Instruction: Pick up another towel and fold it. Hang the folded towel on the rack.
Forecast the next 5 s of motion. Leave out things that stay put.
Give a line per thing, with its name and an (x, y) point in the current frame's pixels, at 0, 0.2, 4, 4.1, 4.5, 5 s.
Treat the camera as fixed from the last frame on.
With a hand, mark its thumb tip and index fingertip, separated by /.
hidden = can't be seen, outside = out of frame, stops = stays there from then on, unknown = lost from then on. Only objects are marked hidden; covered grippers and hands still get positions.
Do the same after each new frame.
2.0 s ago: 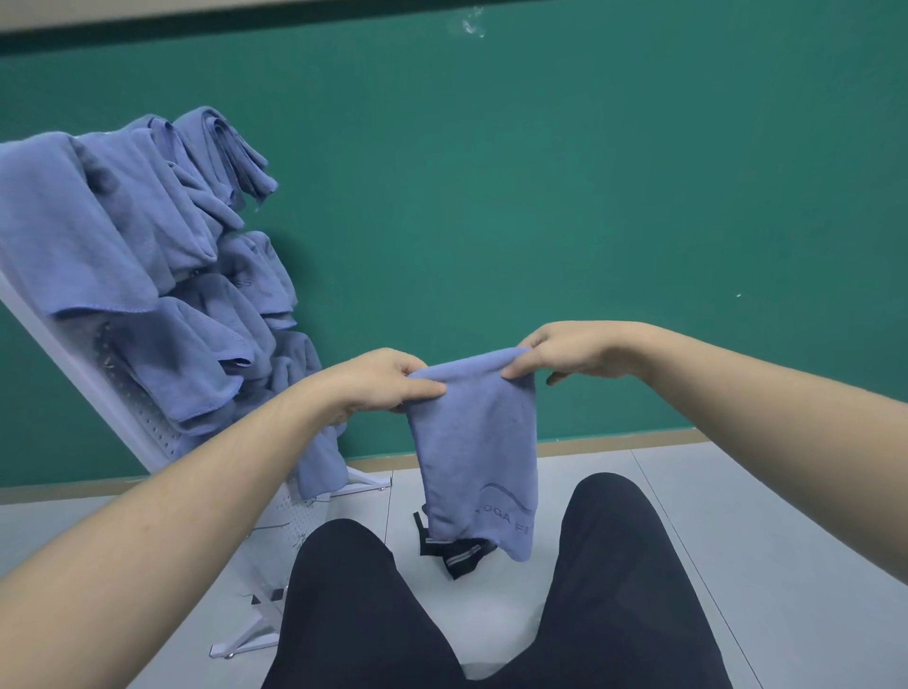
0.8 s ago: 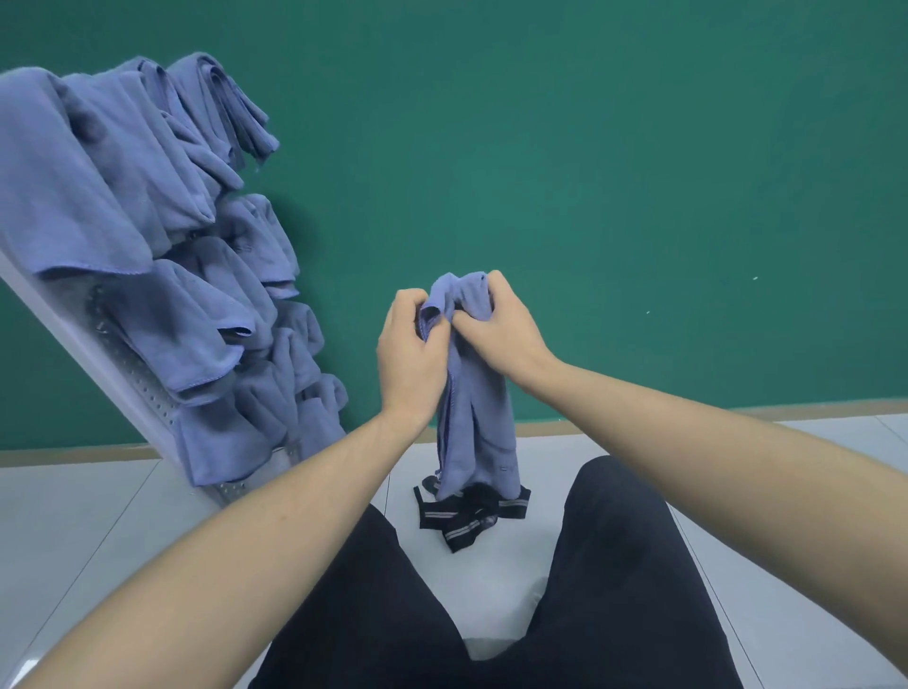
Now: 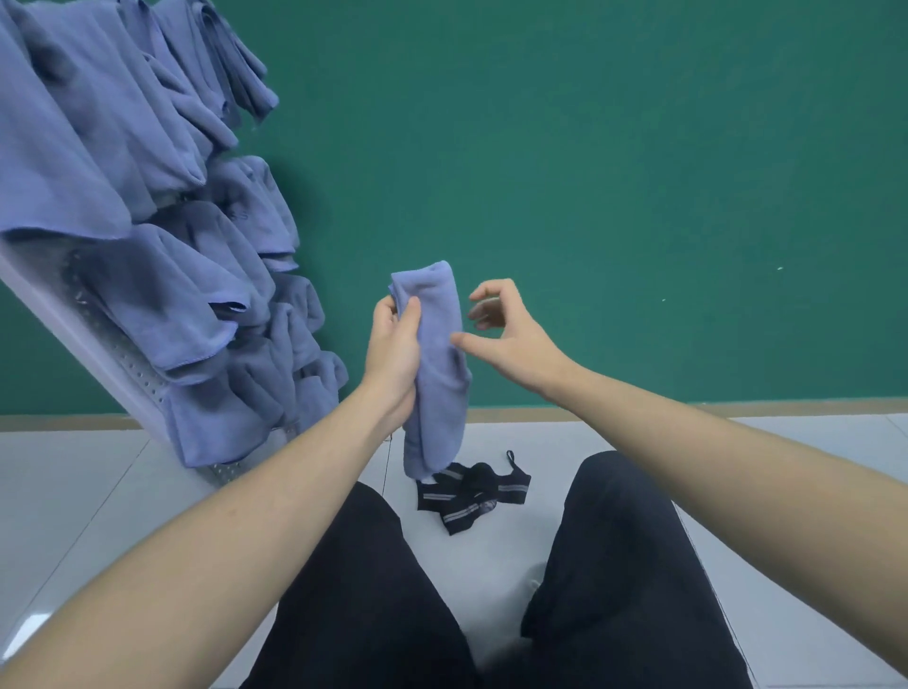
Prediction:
blue towel: (437, 369) (446, 393) (315, 472) (308, 472) (282, 472) (282, 472)
black wrist wrap with gray stripes: (490, 483) (490, 483) (490, 483) (490, 483) (490, 483) (467, 471)
left hand: (416, 301)/(420, 303) (417, 304)/(425, 305) (316, 434)/(326, 424) (326, 438)/(329, 421) (407, 431)/(406, 431) (446, 468)/(446, 463)
right hand: (455, 340)/(470, 305) (434, 358)/(454, 312) (356, 442)/(349, 429) (373, 438)/(367, 428) (454, 431)/(447, 427) (481, 472)/(477, 459)

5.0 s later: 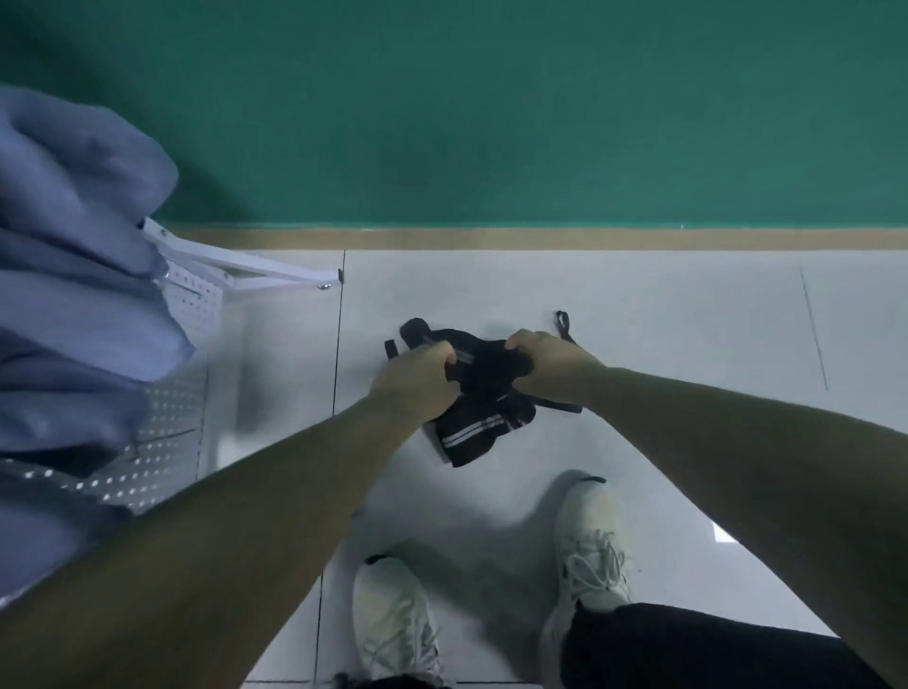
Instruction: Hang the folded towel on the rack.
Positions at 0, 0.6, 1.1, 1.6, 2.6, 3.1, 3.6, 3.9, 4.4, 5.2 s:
black wrist wrap with gray stripes: (490, 367) (514, 355) (596, 276) (558, 426) (485, 335) (485, 319) (467, 327) (458, 380) (260, 518) outside
left hand: (451, 381)/(450, 364) (484, 372)/(490, 376) (565, 251)/(545, 267) (521, 316)/(551, 318) (443, 325)/(439, 103) (409, 314)/(360, 99) (379, 259)/(272, 171) (405, 335)/(438, 326) (201, 524)/(195, 407) outside
right hand: (519, 383)/(510, 348) (531, 369)/(544, 371) (581, 253)/(575, 219) (684, 348)/(679, 376) (616, 386)/(676, 302) (536, 382)/(586, 407) (511, 370)/(475, 326) (506, 371)/(461, 318) (257, 478)/(254, 372) outside

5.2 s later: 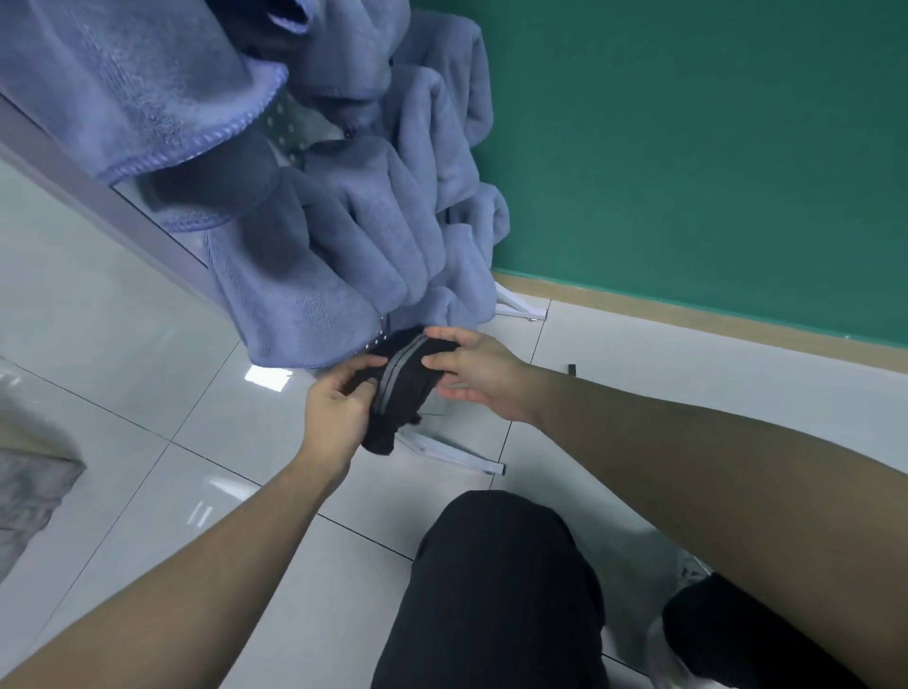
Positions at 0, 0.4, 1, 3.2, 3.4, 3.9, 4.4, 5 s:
black wrist wrap with gray stripes: (403, 378) (393, 399) (399, 393) hidden (392, 382) stops
black wrist wrap with gray stripes: (572, 371) (572, 371) (572, 371) (650, 381) (668, 343) (775, 306) (798, 311) (778, 280)
left hand: (369, 385)/(384, 361) (367, 375)/(388, 361) (377, 393)/(386, 368) (629, 399)/(628, 393) (639, 354)/(635, 346) (704, 309)/(682, 326) (652, 335)/(637, 338) (627, 305)/(653, 275)
right hand: (424, 361)/(421, 333) (418, 350)/(410, 370) (406, 388)/(400, 374) (622, 421)/(629, 400) (632, 381)/(635, 357) (703, 323)/(684, 284) (744, 305)/(739, 290) (718, 377)/(716, 363)

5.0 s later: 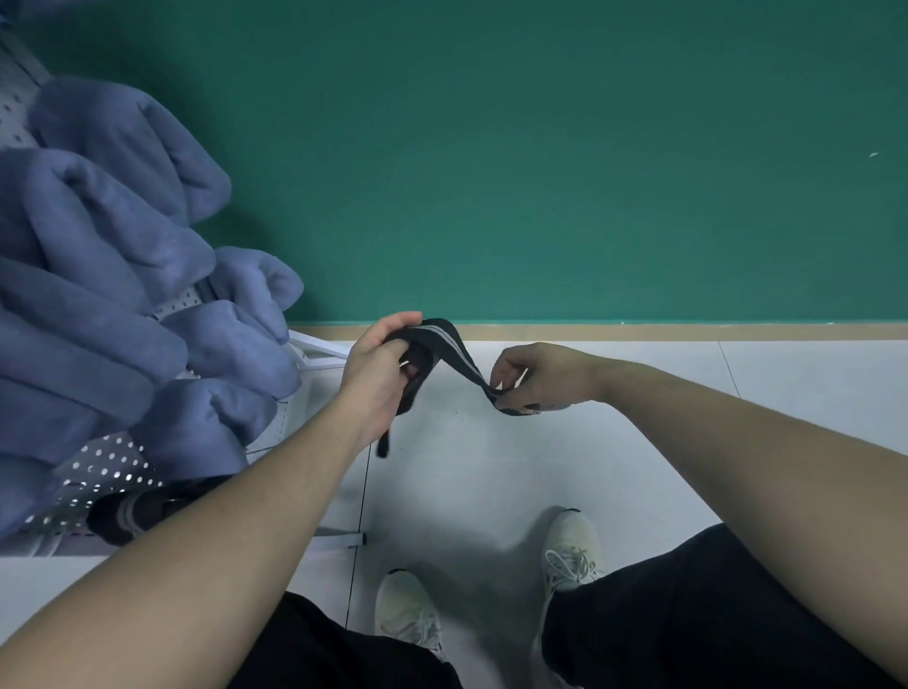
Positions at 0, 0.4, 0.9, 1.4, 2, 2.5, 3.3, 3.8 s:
black wrist wrap with gray stripes: (443, 348) (449, 336) (441, 349) (440, 353) (379, 479) (355, 491) (274, 528) (280, 524)
left hand: (409, 353)/(422, 320) (431, 331)/(433, 310) (412, 317)/(422, 303) (434, 355)/(432, 347) (360, 478)/(375, 463) (322, 498)/(329, 493) (213, 523)/(256, 526) (258, 520)/(261, 510)
right hand: (499, 406)/(497, 392) (460, 342)/(480, 323) (452, 339)/(459, 344) (456, 332)/(447, 334) (398, 436)/(381, 399) (351, 465)/(351, 465) (264, 506)/(262, 491) (284, 516)/(274, 505)

